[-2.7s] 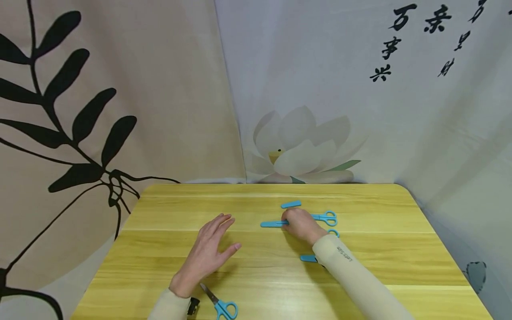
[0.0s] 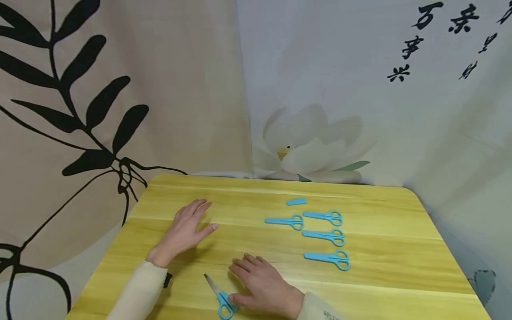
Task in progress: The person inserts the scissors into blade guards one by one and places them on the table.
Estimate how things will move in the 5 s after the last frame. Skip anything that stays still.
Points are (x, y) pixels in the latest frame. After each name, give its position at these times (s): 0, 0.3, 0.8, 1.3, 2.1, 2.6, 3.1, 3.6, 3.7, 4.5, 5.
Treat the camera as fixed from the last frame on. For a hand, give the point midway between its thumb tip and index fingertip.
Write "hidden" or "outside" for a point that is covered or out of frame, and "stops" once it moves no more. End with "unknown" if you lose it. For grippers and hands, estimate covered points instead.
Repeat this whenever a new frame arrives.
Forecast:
blue-handled scissors: (221, 297) (219, 295) (246, 284) (270, 282) (311, 284) (329, 283) (331, 282) (333, 278) (335, 275) (325, 250) (316, 240)
blue plastic blade guard: (297, 202) (297, 202) (297, 202) (297, 202) (297, 202) (297, 202) (299, 202) (300, 202) (300, 202) (286, 204) (273, 214)
left hand: (210, 214) (196, 221) (202, 221) (222, 220) (270, 201) (291, 197) (294, 202) (294, 202) (294, 201) (280, 205) (268, 215)
right hand: (224, 281) (212, 295) (244, 288) (267, 286) (305, 285) (324, 284) (326, 283) (329, 278) (330, 275) (319, 251) (310, 242)

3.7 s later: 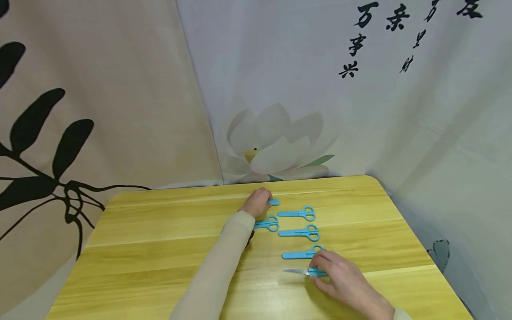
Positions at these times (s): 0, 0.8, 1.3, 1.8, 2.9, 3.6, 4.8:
blue-handled scissors: (311, 272) (300, 248) (289, 240) (284, 236) (271, 242) (266, 243) (266, 245)
blue plastic blade guard: (273, 203) (257, 207) (245, 219) (242, 234) (243, 243) (244, 245) (242, 248)
left hand: (267, 202) (252, 209) (239, 222) (237, 237) (239, 246) (238, 248) (238, 250)
right hand: (307, 273) (293, 251) (284, 243) (279, 240) (267, 243) (260, 245) (260, 248)

